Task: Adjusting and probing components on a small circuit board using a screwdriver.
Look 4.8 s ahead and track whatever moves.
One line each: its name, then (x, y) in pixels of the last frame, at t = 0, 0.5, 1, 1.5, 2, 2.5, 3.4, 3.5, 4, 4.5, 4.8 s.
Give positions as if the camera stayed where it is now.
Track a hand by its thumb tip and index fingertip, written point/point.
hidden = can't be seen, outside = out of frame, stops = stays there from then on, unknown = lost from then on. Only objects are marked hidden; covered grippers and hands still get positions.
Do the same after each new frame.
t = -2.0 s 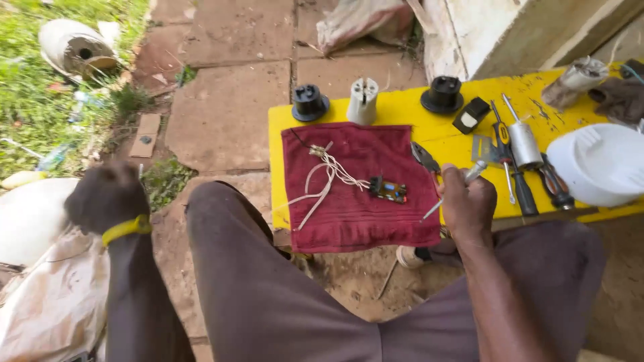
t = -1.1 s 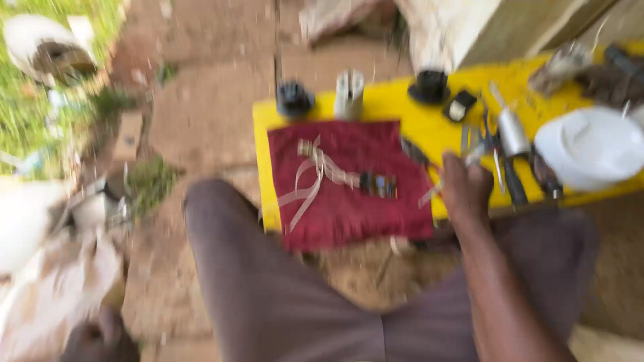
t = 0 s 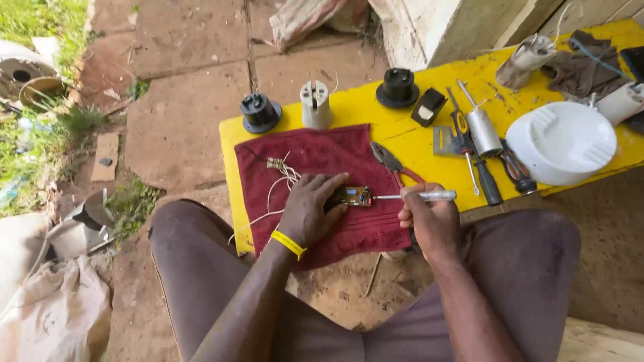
clear-handled tester screwdriver: (417, 196) (413, 203) (410, 198) (409, 187) (407, 196) (422, 194) (399, 202) (392, 205) stops
small circuit board with white wires: (352, 197) (359, 201) (347, 198) (348, 203) (334, 212) (337, 212) (331, 212) stops
left hand: (345, 214)/(350, 178) (346, 212)/(352, 177) (344, 212)/(350, 178) (340, 216)/(344, 181) (327, 223)/(331, 189) (333, 220)/(337, 187) stops
right hand: (406, 196)/(410, 194) (401, 197)/(404, 196) (400, 199)/(401, 196) (402, 181)/(397, 172) (400, 189)/(391, 183) (414, 184)/(405, 192) (383, 198)/(378, 196) (379, 201)/(375, 197) stops

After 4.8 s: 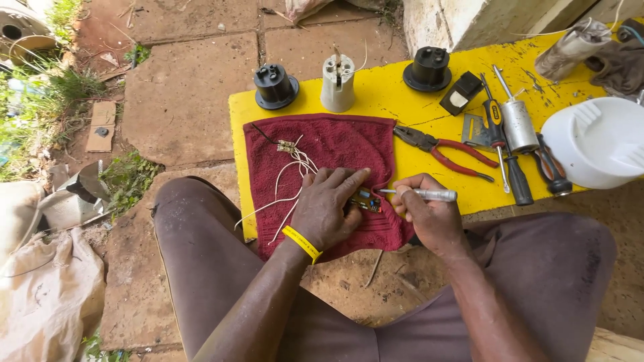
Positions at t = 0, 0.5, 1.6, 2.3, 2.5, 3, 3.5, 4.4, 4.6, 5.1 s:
clear-handled tester screwdriver: (419, 193) (405, 164) (397, 155) (406, 157) (397, 161) (434, 162) (419, 176) (424, 188) (418, 192) (417, 200)
right hand: (403, 186)/(398, 183) (397, 164)/(391, 168) (382, 160)/(385, 182) (390, 157)/(389, 168) (381, 162)/(383, 172) (427, 156)/(418, 166) (404, 174)/(399, 185) (406, 187)/(404, 186) (396, 193)/(396, 188) (392, 201)/(391, 191)

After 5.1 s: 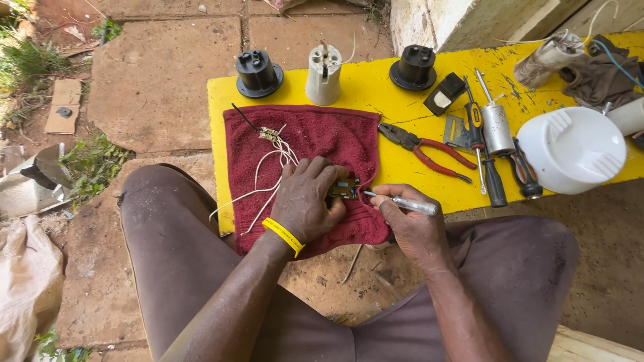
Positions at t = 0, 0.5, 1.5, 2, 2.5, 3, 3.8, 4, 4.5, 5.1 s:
clear-handled tester screwdriver: (401, 202) (397, 206) (395, 208) (388, 211) (378, 219) (428, 196) (417, 207) (395, 218) (438, 188) (447, 185)
right hand: (376, 202)/(375, 192) (373, 209)/(369, 196) (374, 203)/(372, 198) (366, 206)/(365, 198) (362, 207)/(355, 201) (410, 192)/(406, 184) (393, 200)/(390, 198) (377, 210)/(377, 203) (429, 176)/(414, 172) (444, 168)/(423, 175)

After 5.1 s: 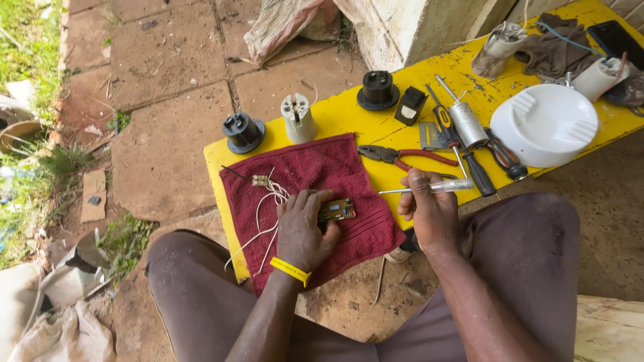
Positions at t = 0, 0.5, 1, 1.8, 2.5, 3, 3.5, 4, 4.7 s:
clear-handled tester screwdriver: (428, 188) (404, 197) (386, 201) (396, 211) (392, 211) (381, 224) (376, 227) (389, 221) (397, 222)
small circuit board with white wires: (336, 210) (339, 210) (327, 216) (334, 212) (333, 213) (320, 211) (327, 211) stops
left hand: (332, 227)/(333, 193) (332, 226)/(332, 198) (327, 228)/(327, 194) (331, 226)/(333, 187) (331, 227)/(333, 187) (323, 224)/(319, 189) (328, 222)/(324, 188) stops
right hand: (420, 174)/(405, 184) (384, 188)/(378, 199) (365, 202)/(368, 201) (375, 212)/(366, 211) (378, 208)/(374, 210) (363, 223)/(358, 218) (359, 222)/(359, 215) (370, 218)/(369, 215) (381, 217)/(380, 206)

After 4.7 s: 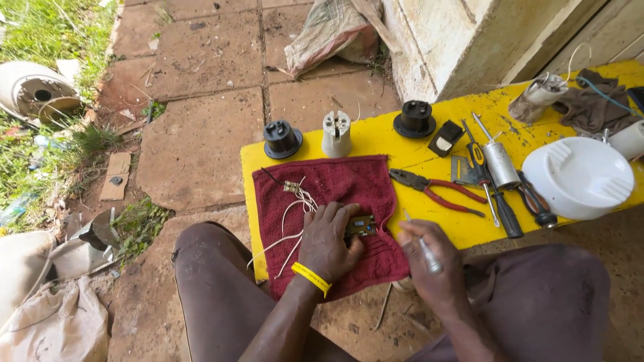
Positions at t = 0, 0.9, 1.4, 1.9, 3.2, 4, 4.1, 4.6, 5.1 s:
clear-handled tester screwdriver: (424, 246) (421, 238) (431, 238) (423, 249) (439, 244) (404, 263) (401, 260) (395, 257) (399, 262)
small circuit board with white wires: (360, 226) (356, 233) (332, 252) (332, 252) (385, 233) (372, 242) stops
left hand: (356, 238)/(357, 204) (361, 239)/(357, 206) (263, 305)/(238, 259) (165, 253)/(129, 221) (372, 244)/(364, 205) (375, 248)/(365, 206) (375, 249)/(365, 205) (370, 251)/(360, 205) (367, 251)/(359, 201)
right hand: (409, 239)/(409, 229) (403, 232)/(411, 230) (417, 229)/(424, 226) (411, 229)/(415, 224) (431, 237)/(430, 229) (393, 249)/(391, 239) (392, 251)/(390, 239) (381, 259)/(386, 240) (383, 258)/(385, 246)

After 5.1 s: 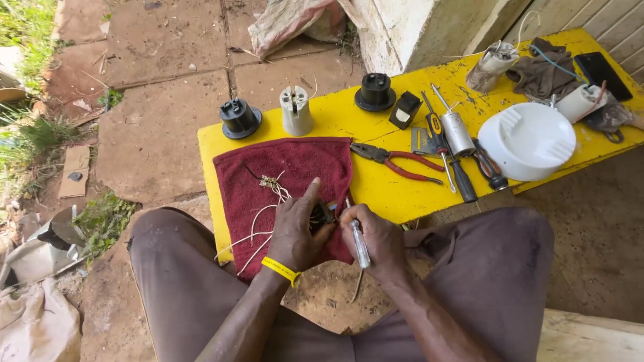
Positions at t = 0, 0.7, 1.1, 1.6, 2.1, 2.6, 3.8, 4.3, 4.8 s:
clear-handled tester screwdriver: (356, 234) (385, 218) (378, 217) (352, 232) (357, 234) (354, 222) (343, 241) (358, 245) (410, 230)
small circuit board with white wires: (323, 214) (316, 209) (318, 210) (316, 210) (320, 207) (312, 207) (313, 205) (311, 214) (325, 205)
left hand: (328, 227)/(316, 177) (327, 226)/(315, 176) (326, 227)/(315, 177) (323, 226)/(314, 178) (326, 225)/(317, 175) (319, 221)/(308, 171) (317, 221)/(306, 171) (327, 228)/(310, 173) (326, 225)/(309, 174)
right hand: (341, 232)/(342, 220) (367, 215)/(366, 206) (353, 213)/(362, 212) (339, 229)/(334, 215) (342, 225)/(335, 214) (339, 218)/(334, 208) (326, 238)/(334, 228) (345, 233)/(356, 235) (393, 220)/(413, 215)

